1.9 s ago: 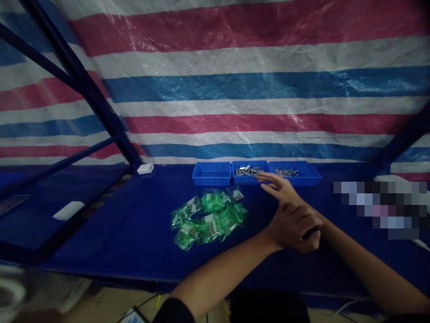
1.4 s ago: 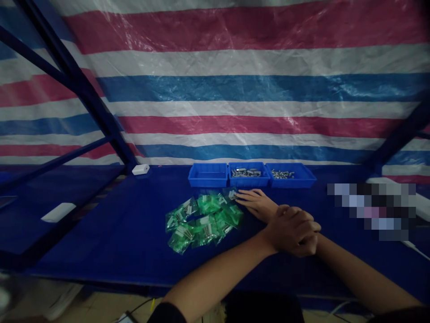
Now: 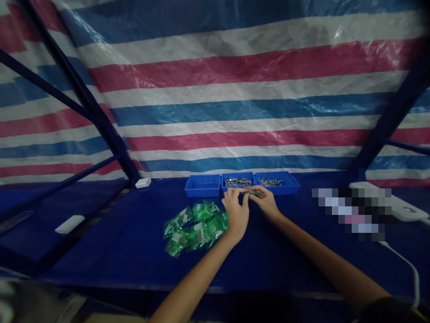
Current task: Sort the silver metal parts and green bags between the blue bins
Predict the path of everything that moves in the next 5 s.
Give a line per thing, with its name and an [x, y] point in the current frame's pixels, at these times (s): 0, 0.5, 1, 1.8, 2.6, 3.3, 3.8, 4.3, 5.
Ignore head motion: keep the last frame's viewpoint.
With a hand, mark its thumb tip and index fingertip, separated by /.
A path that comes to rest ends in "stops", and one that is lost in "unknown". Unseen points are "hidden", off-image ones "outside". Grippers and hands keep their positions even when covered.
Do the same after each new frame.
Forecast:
small clear bag of parts: [251, 191] [211, 180] [211, 182] [211, 187] [211, 187] [211, 187] hidden hidden hidden
green bag of parts: hidden hidden hidden hidden [249, 194] [236, 200] [211, 182] stops
pile of green bags: [196, 229] [196, 229] [196, 229] [208, 225] [229, 224] [226, 227] stops
left hand: [246, 193]/[248, 193] [209, 179]/[209, 178] [211, 184]/[212, 184] [203, 249]/[205, 217] [224, 229]/[221, 207] [235, 205]/[239, 204] [209, 181]/[210, 180] [210, 186]/[213, 182] [211, 182]/[209, 185]
right hand: [248, 195]/[249, 190] [244, 196]/[242, 192] [237, 212]/[236, 211] [233, 231]/[224, 220] [250, 193]/[249, 199] [242, 205]/[241, 202] [247, 197]/[245, 196] [250, 206]/[242, 199] [251, 209]/[242, 200]

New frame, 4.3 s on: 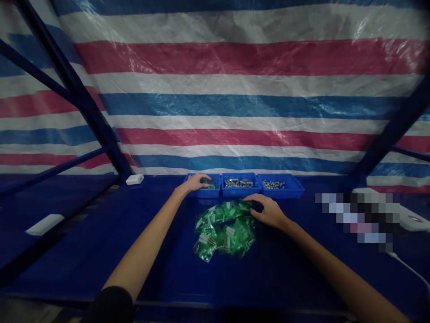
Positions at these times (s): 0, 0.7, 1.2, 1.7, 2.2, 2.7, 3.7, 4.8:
green bag of parts: hidden hidden [247, 200] [245, 204] [241, 200] [204, 181] [203, 185] [208, 184]
left hand: [209, 186]/[212, 182] [211, 182]/[207, 185] [213, 184]/[209, 188] [247, 205]/[242, 201] [238, 199]/[238, 199] [203, 181]/[201, 176] [210, 183]/[209, 178] [213, 194]/[216, 189]
right hand: [253, 209]/[244, 201] [253, 213]/[243, 203] [253, 197]/[249, 197] [249, 197]/[248, 203] [250, 201]/[249, 197] [246, 207]/[245, 207] [250, 228]/[240, 208] [253, 228]/[241, 209]

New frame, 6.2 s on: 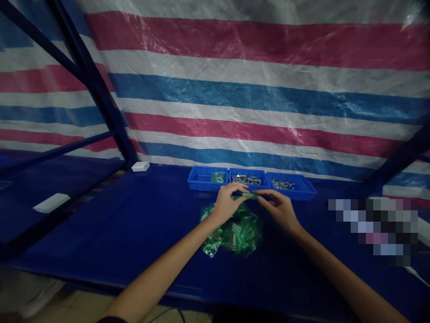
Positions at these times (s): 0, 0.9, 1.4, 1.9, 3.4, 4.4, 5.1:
green bag of parts: [249, 195] [217, 173] [219, 177] [219, 177] [219, 177] hidden hidden
green bag of parts: hidden hidden hidden hidden [252, 196] [215, 172] [221, 178]
left hand: [249, 195]/[248, 193] [215, 175]/[216, 167] [220, 180]/[220, 178] [242, 198]/[240, 198] [250, 192]/[244, 191] [213, 172]/[210, 168] [218, 176]/[217, 174]
right hand: [259, 199]/[257, 194] [257, 198]/[251, 194] [247, 219]/[244, 218] [245, 226]/[237, 212] [255, 201]/[255, 196] [257, 202]/[253, 193] [250, 213]/[245, 200]

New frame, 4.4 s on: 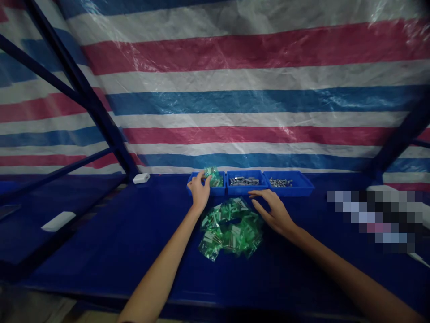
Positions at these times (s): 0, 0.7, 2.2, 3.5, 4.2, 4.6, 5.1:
green bag of parts: hidden hidden [245, 200] [217, 182] [214, 182] [214, 182] hidden
green bag of parts: hidden hidden hidden [255, 218] [258, 206] [237, 189] [234, 191]
left hand: [210, 177]/[207, 173] [215, 180]/[215, 179] [248, 207]/[244, 199] [221, 188]/[220, 185] [221, 190]/[222, 183] [231, 194]/[231, 193] [225, 195]/[230, 196]
right hand: [254, 203]/[249, 194] [248, 214]/[243, 201] [252, 204]/[252, 199] [257, 224]/[252, 207] [257, 215]/[258, 210] [241, 197]/[237, 191] [247, 195]/[232, 196]

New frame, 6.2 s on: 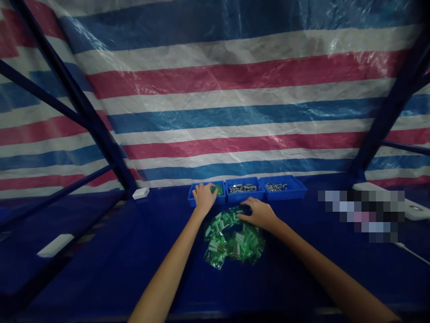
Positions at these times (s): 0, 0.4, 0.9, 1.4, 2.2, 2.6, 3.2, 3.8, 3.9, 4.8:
green bag of parts: [236, 214] [239, 210] [235, 200] [199, 190] [203, 194] [203, 194] [203, 194] [203, 194] [203, 194] hidden
green bag of parts: hidden hidden hidden [229, 222] [229, 222] [229, 218] [228, 217] [235, 213] [234, 210] [202, 195]
left hand: [217, 189]/[214, 187] [227, 198]/[225, 193] [229, 204]/[230, 201] [197, 188]/[194, 184] [230, 208]/[225, 206] [231, 218]/[226, 213] [229, 204]/[224, 205] [233, 211]/[232, 213] [234, 210]/[231, 209] [218, 224]/[216, 201]
right hand: [238, 215]/[240, 206] [238, 216]/[243, 205] [243, 201]/[239, 200] [247, 197]/[242, 194] [242, 215]/[243, 212] [244, 213]/[244, 213] [233, 219]/[233, 211] [242, 209]/[240, 214] [241, 208]/[239, 206] [236, 237]/[229, 218]

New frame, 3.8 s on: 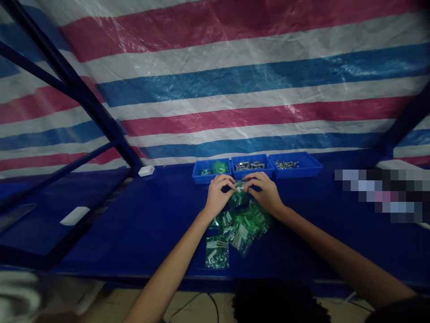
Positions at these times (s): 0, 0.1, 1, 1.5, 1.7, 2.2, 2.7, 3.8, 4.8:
green bag of parts: [240, 190] [239, 188] [205, 172] [205, 172] [205, 172] [205, 172] [205, 172] hidden hidden
green bag of parts: [217, 253] [217, 253] [217, 253] [215, 231] [214, 222] [212, 203] [227, 191] hidden [209, 170]
pile of green bags: [242, 224] [242, 224] [242, 224] [243, 214] [244, 207] [246, 209] [251, 211] [251, 205] [248, 205]
left hand: [238, 188]/[236, 191] [238, 188]/[236, 186] [222, 200]/[220, 178] [234, 213]/[227, 198] [232, 203]/[223, 191] [220, 201]/[214, 204] [232, 191]/[226, 198] unknown
right hand: [247, 186]/[245, 191] [246, 186]/[244, 184] [241, 213]/[233, 194] [243, 227]/[232, 206] [246, 213]/[235, 197] [236, 205]/[230, 193] [236, 195]/[235, 189] [249, 178]/[245, 175] [240, 198]/[241, 190]

